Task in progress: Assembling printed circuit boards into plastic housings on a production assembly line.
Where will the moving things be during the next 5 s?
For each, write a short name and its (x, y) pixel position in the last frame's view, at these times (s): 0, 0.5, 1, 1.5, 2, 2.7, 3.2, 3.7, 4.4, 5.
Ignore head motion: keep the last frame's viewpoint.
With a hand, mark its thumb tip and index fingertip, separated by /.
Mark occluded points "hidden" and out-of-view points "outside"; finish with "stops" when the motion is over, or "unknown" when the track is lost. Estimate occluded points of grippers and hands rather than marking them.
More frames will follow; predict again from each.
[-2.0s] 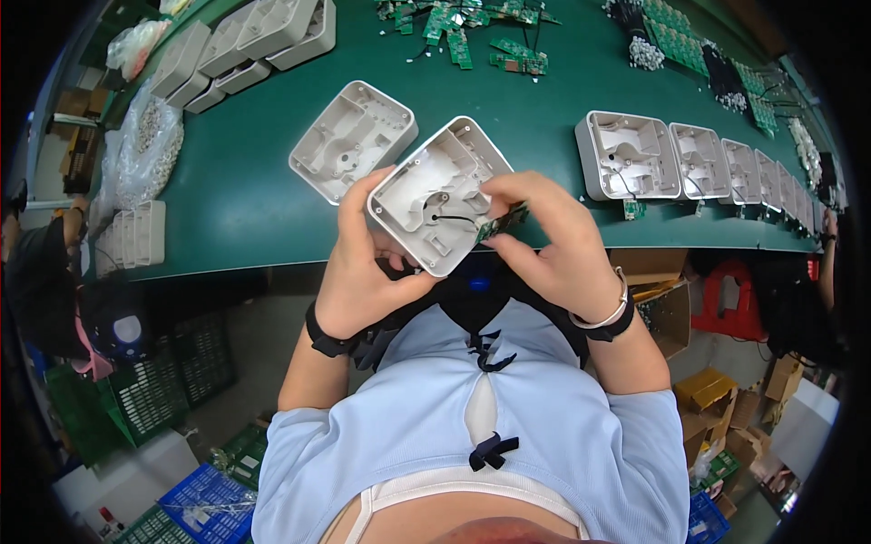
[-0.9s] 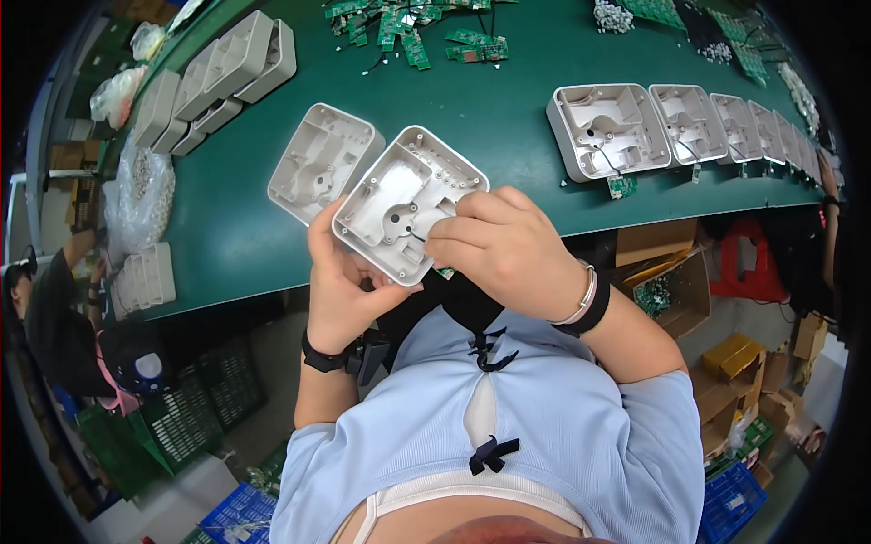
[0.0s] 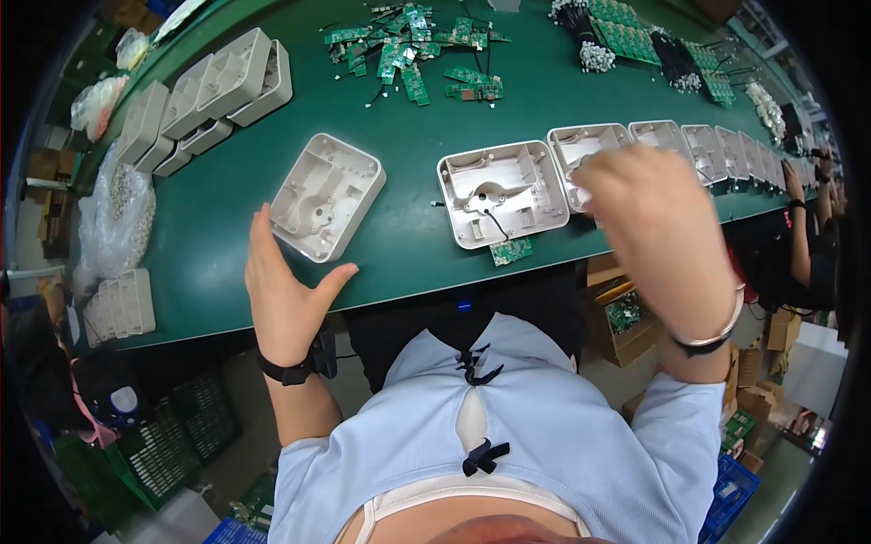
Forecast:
white plastic housing: (327, 197) (325, 224) (338, 239) (332, 255) (331, 260) (334, 260) (332, 261) (335, 255) (333, 257) (393, 220)
green circuit board with black wire: hidden (470, 34) (482, 60) (401, 160) (368, 186) (333, 189) (364, 264) (370, 304) (370, 314) (391, 281)
left hand: (346, 266)/(267, 207) (336, 288)/(263, 230) (355, 303)/(279, 229) (366, 315)/(280, 245) (367, 315)/(284, 248) (364, 315)/(284, 243) (354, 324)/(277, 241) (353, 320)/(274, 243) (352, 324)/(276, 248) (348, 283)/(306, 233)
right hand: (593, 199)/(581, 176) (507, 54)/(500, 55) (558, 58)/(544, 53) (398, 222)/(392, 216) (366, 261)/(365, 249) (389, 225)/(360, 215) (382, 258)/(356, 248) (392, 325)/(375, 312) (383, 306)/(361, 295) (413, 285)/(404, 279)

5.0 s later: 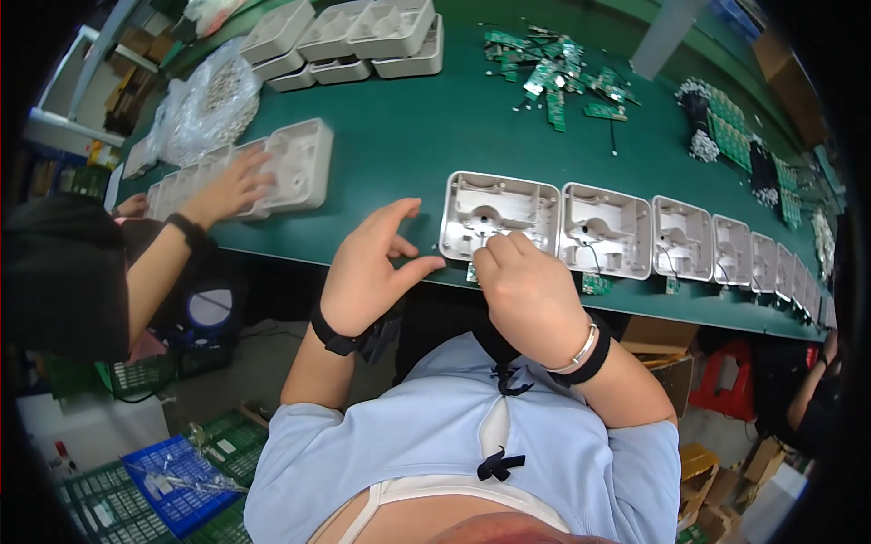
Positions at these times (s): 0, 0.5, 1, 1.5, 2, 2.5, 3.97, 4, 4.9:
white plastic housing: hidden hidden hidden (204, 201) (204, 201) (303, 222) (377, 223) (378, 223) (407, 226)
white plastic housing: hidden hidden hidden hidden (224, 189) (254, 206) (315, 206) stops
white plastic housing: hidden hidden hidden hidden hidden (218, 199) (257, 201) stops
green circuit board with black wire: hidden hidden hidden hidden hidden hidden (671, 150) (667, 161) (567, 222)
left hand: (432, 261)/(409, 200) (404, 199)/(372, 146) (414, 177)/(380, 127) (277, 222)/(230, 214) (255, 198)/(210, 185) (270, 223)/(235, 190) (383, 267)/(363, 243) (383, 266)/(363, 242) (405, 275)/(394, 255)
right hand: (494, 283)/(490, 275) (491, 286)/(485, 265) (501, 308)/(492, 285) (509, 295)/(499, 274) (509, 294)/(500, 274) (571, 290)/(569, 265) (619, 180)/(605, 167) (604, 196)/(592, 182) (530, 272)/(535, 264)

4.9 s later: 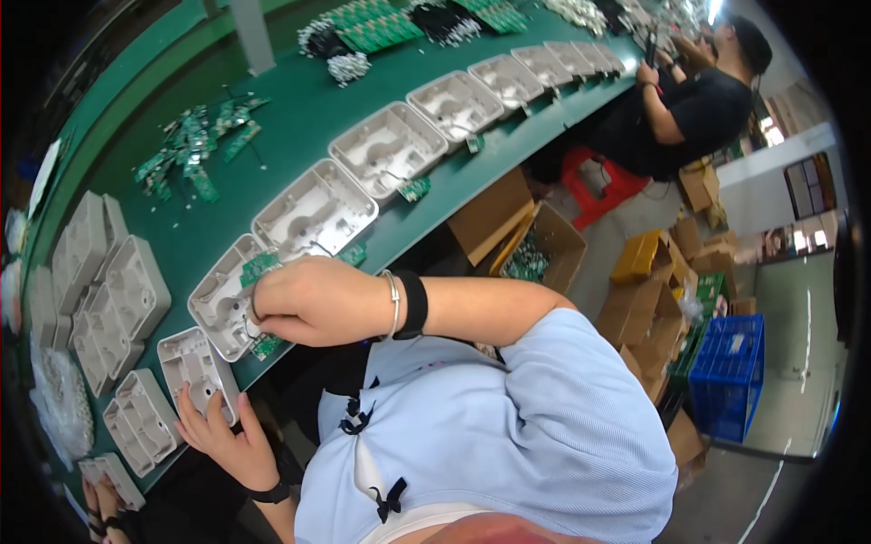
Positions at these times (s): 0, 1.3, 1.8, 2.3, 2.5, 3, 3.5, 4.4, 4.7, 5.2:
white plastic housing: (197, 374) (196, 362) (232, 348) (235, 353) (235, 349) (235, 339) (252, 347) (238, 350) (225, 357) (209, 417)
green circuit board with black wire: (260, 268) (297, 214) (306, 256) (286, 251) (290, 248) (274, 275) (272, 280) (258, 307) (292, 348) (278, 449)
left hand: (233, 402)/(214, 397) (251, 392)/(138, 398) (291, 365)/(170, 369) (295, 358)/(181, 365) unknown
right hand: (269, 332)/(270, 321) (292, 277)/(282, 260) (289, 337)/(281, 331) (276, 325)/(267, 319) (277, 322)/(269, 317) (281, 346)/(274, 347) (305, 303)/(300, 291) (307, 356)/(283, 361) (317, 393)/(295, 395) (283, 434)/(255, 435)

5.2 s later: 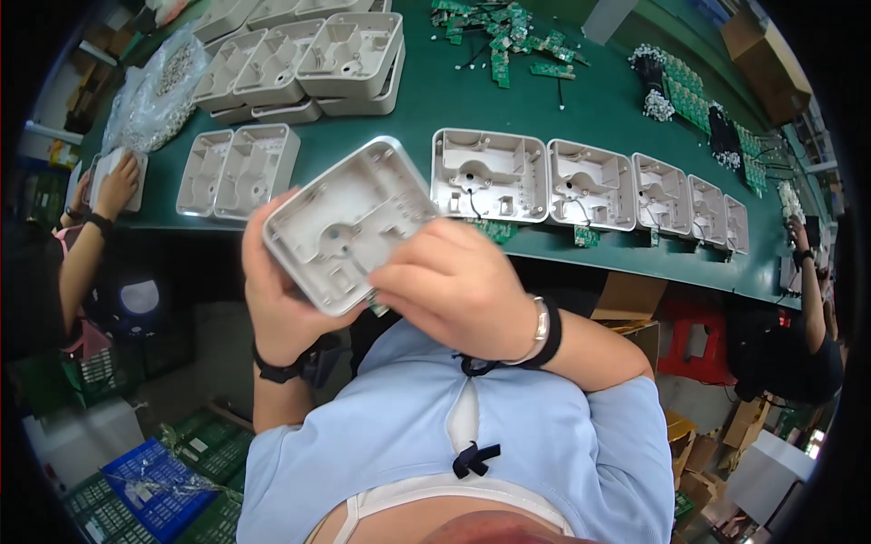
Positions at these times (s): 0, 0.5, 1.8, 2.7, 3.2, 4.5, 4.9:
white plastic housing: (591, 185) (591, 185) (609, 184) (666, 190) (718, 218) stops
white plastic housing: (490, 175) (490, 175) (534, 166) (615, 163) (677, 194) stops
white plastic housing: (352, 224) (352, 195) (445, 149) (541, 139) (612, 164) stops
white plastic housing: (257, 171) (257, 171) (257, 171) (249, 172) (309, 204) (486, 221) (504, 198)
white plastic housing: (204, 173) (204, 173) (204, 173) (215, 172) (272, 177) (426, 152) (433, 141)
white plastic housing with circuit board: (660, 194) (660, 194) (675, 200) (709, 211) (744, 235) stops
white plastic housing with circuit board: (706, 211) (706, 211) (717, 219) (739, 231) (762, 252) stops
white plastic housing with circuit board: (736, 224) (736, 224) (748, 239) (759, 250) (775, 265) stops
green circuit board with black wire: (587, 237) (587, 237) (593, 226) hidden hidden (718, 249) (718, 249)
green circuit board with black wire: (493, 231) (493, 231) (513, 213) hidden hidden (676, 229) (676, 229)
green circuit board with black wire: (380, 306) (353, 260) (427, 195) (530, 176) (613, 204) stops
green circuit board with black wire: hidden hidden hidden hidden hidden (519, 66) (598, 152)
left hand: (369, 302)/(278, 194) (336, 262)/(299, 162) (339, 221)/(353, 172) (258, 187)/(231, 173) (318, 248)/(288, 206) (433, 251)/(434, 194) (438, 246)/(450, 186)
right hand: (391, 299)/(377, 277) (360, 259)/(357, 251) (427, 192)/(433, 192) (536, 172)/(539, 168) (554, 179)/(561, 165) (527, 75)/(524, 76) (522, 163)/(517, 159)

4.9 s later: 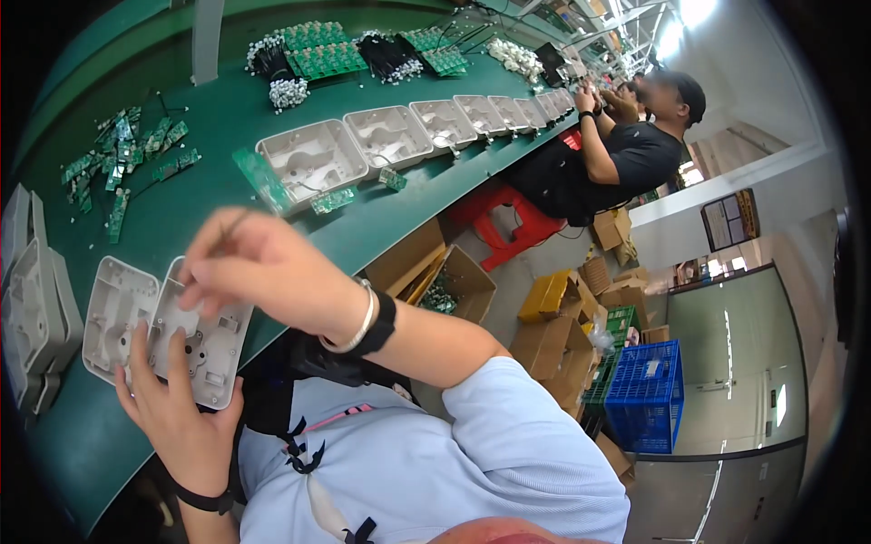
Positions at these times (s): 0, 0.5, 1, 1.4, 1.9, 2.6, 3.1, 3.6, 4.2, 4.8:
white plastic housing: (201, 333) (206, 326) (222, 318) (232, 317) (233, 311) (237, 315) (239, 308) (238, 303) (236, 304) (232, 225)
green circuit board with black wire: (263, 182) (324, 220) (346, 240) (339, 258) (336, 257) (285, 251) (288, 287) (286, 355) (283, 361) (257, 274)
left hand: (219, 389)/(175, 336) (226, 389)/(183, 333) (230, 374)/(156, 312) (235, 368)/(158, 311) (257, 356)/(161, 290) (258, 354)/(170, 284) (259, 357)/(171, 275) (268, 355)/(175, 284) (265, 365)/(171, 290) (157, 368)/(70, 329)
right hand: (197, 269)/(192, 267) (254, 302)/(246, 291) (277, 310)/(270, 297) (278, 327)/(268, 314) (280, 309)/(271, 300) (285, 303)/(283, 291) (294, 306)/(302, 292) (298, 373)/(297, 353) (297, 339)/(275, 334) (277, 256)/(260, 253)

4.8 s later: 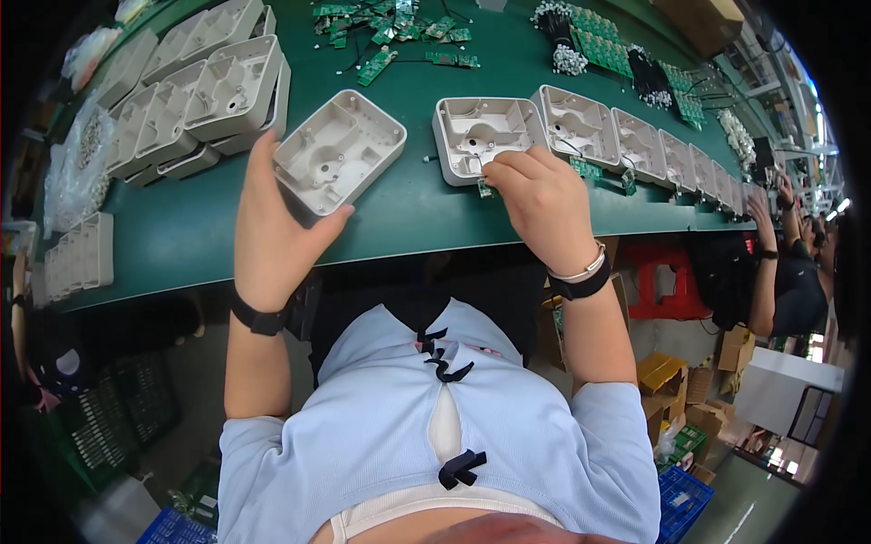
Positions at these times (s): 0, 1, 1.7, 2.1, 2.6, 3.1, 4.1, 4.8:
white plastic housing: (339, 151) (342, 200) (349, 204) (350, 206) (351, 209) (351, 214) (353, 207) (348, 204)
green circuit board with black wire: hidden (388, 25) (479, 86) (429, 137) (389, 168) (369, 183) (376, 259) (367, 272)
left hand: (339, 208)/(274, 133) (334, 272)/(277, 184) (351, 277)/(280, 177) (357, 277)/(287, 181) (360, 280)/(289, 183) (366, 288)/(294, 187) (349, 281)/(286, 188) (339, 277)/(286, 184)
right hand: (502, 186)/(492, 175) (426, 18)/(427, 19) (431, 156)/(424, 140) (403, 218)/(398, 205) (382, 232)/(374, 218) (381, 235)/(369, 225) (405, 270)/(383, 260) (378, 266)/(366, 246)

